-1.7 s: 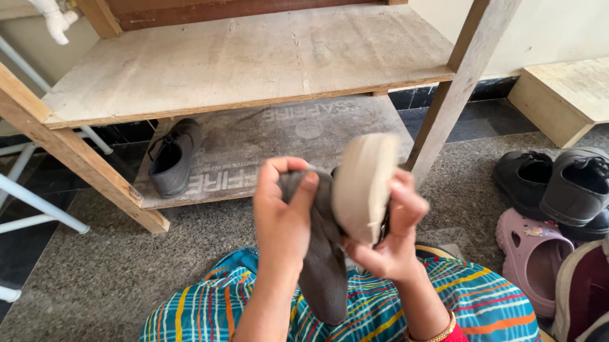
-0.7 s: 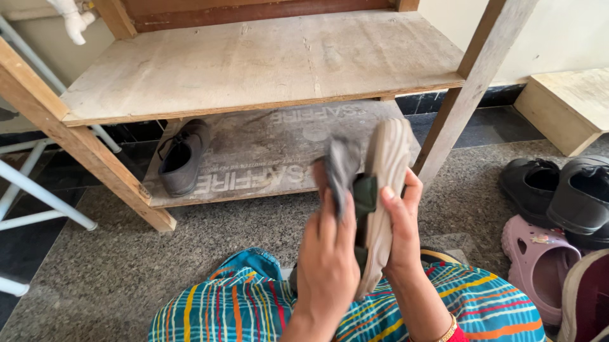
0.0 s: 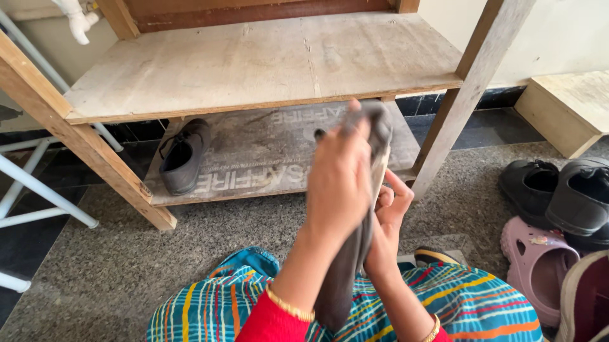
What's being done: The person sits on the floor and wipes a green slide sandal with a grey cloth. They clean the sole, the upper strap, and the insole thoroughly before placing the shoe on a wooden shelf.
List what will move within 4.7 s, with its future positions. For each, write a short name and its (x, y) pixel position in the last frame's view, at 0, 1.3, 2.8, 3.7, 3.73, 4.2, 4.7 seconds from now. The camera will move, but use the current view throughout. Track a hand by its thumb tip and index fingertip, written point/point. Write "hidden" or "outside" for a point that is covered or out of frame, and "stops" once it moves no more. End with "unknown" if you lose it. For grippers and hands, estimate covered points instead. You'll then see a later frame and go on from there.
green slide sandal with beige sole: (379, 181) (391, 220) (351, 181) (367, 173) (366, 172) (350, 195) (419, 168)
grey cloth: (357, 214) (339, 224) (290, 82) (333, 252) (331, 257) (285, 249) (370, 267)
left hand: (362, 146)/(364, 119) (338, 186)/(343, 165) (307, 135)/(311, 98) (331, 203)/(337, 178) (321, 198)/(329, 176) (263, 180)/(251, 159) (361, 230)/(321, 212)
right hand: (361, 204)/(385, 176) (436, 183)/(395, 166) (380, 193)/(363, 191) (409, 184)/(382, 180) (408, 183)/(381, 180) (450, 156)/(391, 151) (445, 192)/(381, 158)

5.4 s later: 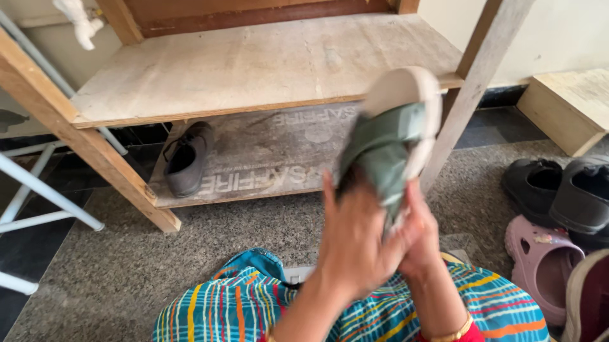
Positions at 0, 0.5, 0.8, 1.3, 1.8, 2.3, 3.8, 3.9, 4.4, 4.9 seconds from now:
green slide sandal with beige sole: (392, 157) (406, 167) (397, 163) (411, 173) (396, 204) (384, 209) (384, 168) (376, 165) (421, 168) (385, 190)
grey cloth: (354, 181) (398, 213) (373, 170) (356, 209) (373, 143) (355, 141) (333, 252) (326, 245) (387, 221) (349, 185)
left hand: (412, 217)/(389, 172) (412, 276)/(410, 219) (393, 200)/(390, 163) (353, 228)/(361, 205) (362, 184)/(374, 162) (341, 163)/(354, 145) (445, 250)/(398, 179) (438, 214)/(397, 164) (380, 254)/(407, 236) (354, 157)/(375, 137)
right hand: (415, 183)/(382, 169) (436, 175)/(370, 180) (421, 180)/(385, 169) (446, 185)/(393, 170) (430, 237)/(382, 220) (417, 228)/(382, 224) (418, 189)/(389, 178) (412, 189)/(381, 175) (438, 180)/(393, 164) (411, 211)/(381, 204)

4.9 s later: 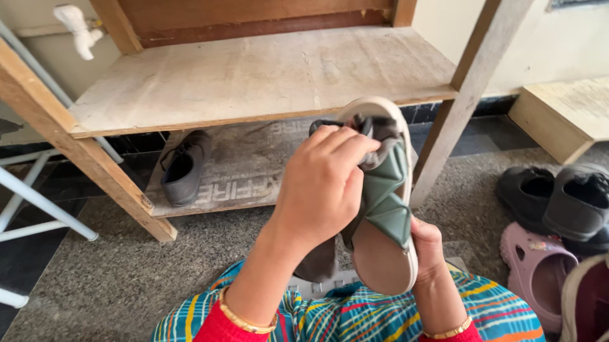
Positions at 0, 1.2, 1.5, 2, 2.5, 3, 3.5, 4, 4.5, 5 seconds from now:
green slide sandal with beige sole: (383, 195) (385, 177) (377, 164) (368, 159) (336, 123) (374, 172) (395, 195) (388, 171) (367, 185) (412, 164)
grey cloth: (350, 190) (359, 191) (360, 183) (357, 197) (366, 237) (356, 253) (359, 163) (378, 221) (334, 291) (410, 238)
left hand: (356, 162)/(376, 142) (338, 227)/(356, 206) (383, 220)/(391, 205) (338, 119)/(335, 84) (363, 170)/(360, 131) (311, 190)/(315, 174) (340, 203)/(348, 176) (379, 262)/(369, 217) (394, 230)/(376, 188) (380, 263)/(391, 243)
right hand: (409, 215)/(379, 208) (403, 202)/(389, 171) (392, 204)/(389, 176) (362, 221)/(368, 176) (362, 216)/(361, 183) (398, 197)/(387, 177) (410, 199)/(380, 186) (409, 189)/(387, 176) (389, 200)/(377, 177) (408, 201)/(422, 175)

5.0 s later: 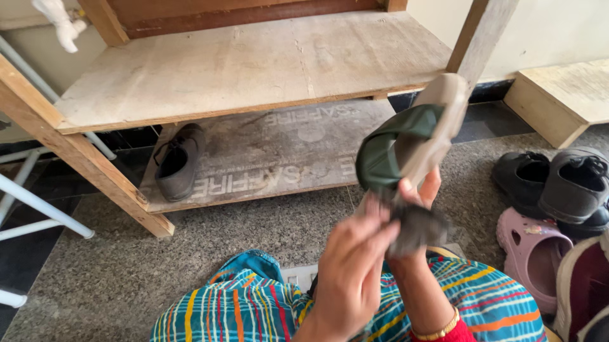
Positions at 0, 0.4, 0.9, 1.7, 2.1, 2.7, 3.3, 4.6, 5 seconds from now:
green slide sandal with beige sole: (409, 152) (388, 151) (363, 190) (401, 188) (420, 170) (403, 159) (375, 163) (377, 188) (357, 195)
grey cloth: (409, 226) (408, 199) (362, 148) (332, 115) (350, 245) (398, 188) (351, 294) (334, 253) (299, 178)
left hand: (379, 252)/(389, 232) (389, 213)/(398, 194) (342, 182)/(347, 154) (318, 136)/(328, 122) (351, 196)/(366, 193) (409, 257)/(397, 216) (426, 245)/(394, 173) (319, 217)/(346, 179) (292, 199)/(302, 204)
right hand: (406, 190)/(420, 163) (383, 204)/(407, 159) (361, 217)/(368, 161) (404, 191)/(360, 178) (412, 202)/(385, 179) (432, 182)/(371, 159) (398, 192)/(374, 189) (412, 192)/(366, 187) (393, 201)/(355, 197)

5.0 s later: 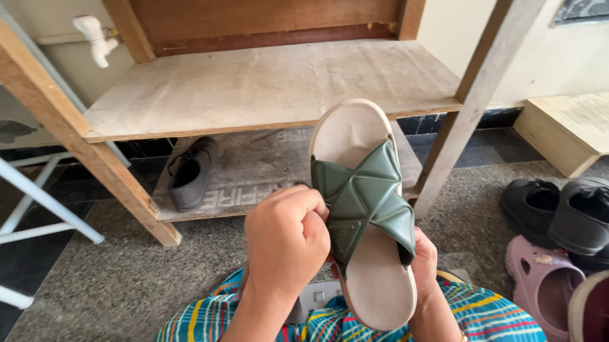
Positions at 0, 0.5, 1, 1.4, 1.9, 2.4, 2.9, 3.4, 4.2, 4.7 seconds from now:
green slide sandal with beige sole: (364, 214) (379, 215) (359, 238) (337, 176) (350, 216) (391, 194) (389, 179) (363, 188) (393, 184) (401, 156)
grey cloth: (309, 195) (356, 187) (354, 157) (375, 187) (340, 179) (337, 239) (369, 226) (348, 304) (373, 250) (378, 258)
left hand: (302, 215)/(311, 220) (356, 171)/(371, 162) (335, 166)/(342, 160) (366, 216)/(381, 197) (342, 203)/(346, 175) (329, 239)/(338, 228) (423, 296)/(395, 229) (423, 226)/(389, 201) (397, 287)/(418, 260) (402, 187)/(407, 158)
right hand: (400, 221)/(362, 215) (411, 231)/(378, 214) (386, 246)/(359, 208) (357, 236)/(352, 209) (354, 234)/(350, 197) (421, 207)/(385, 197) (417, 200)/(386, 200) (391, 220)/(374, 201) (423, 197)/(379, 187) (386, 225)/(405, 185)

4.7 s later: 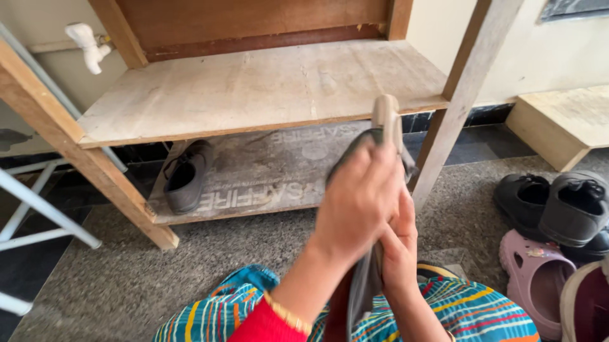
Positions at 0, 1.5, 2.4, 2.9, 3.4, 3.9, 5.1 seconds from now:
green slide sandal with beige sole: (388, 152) (389, 196) (355, 193) (403, 191) (370, 203) (378, 190) (381, 193)
grey cloth: (366, 252) (328, 236) (321, 313) (375, 240) (336, 213) (342, 204) (356, 245)
left hand: (388, 182)/(392, 153) (319, 203)/(326, 192) (401, 249)/(380, 201) (343, 257)/(362, 238) (328, 211)/(336, 193) (361, 252)/(333, 200) (338, 267)/(359, 247)
right hand: (375, 219)/(393, 180) (414, 194)/(373, 175) (383, 209)/(358, 200) (430, 187)/(382, 178) (400, 204)/(362, 204) (404, 191)/(371, 186) (409, 187)/(372, 183)

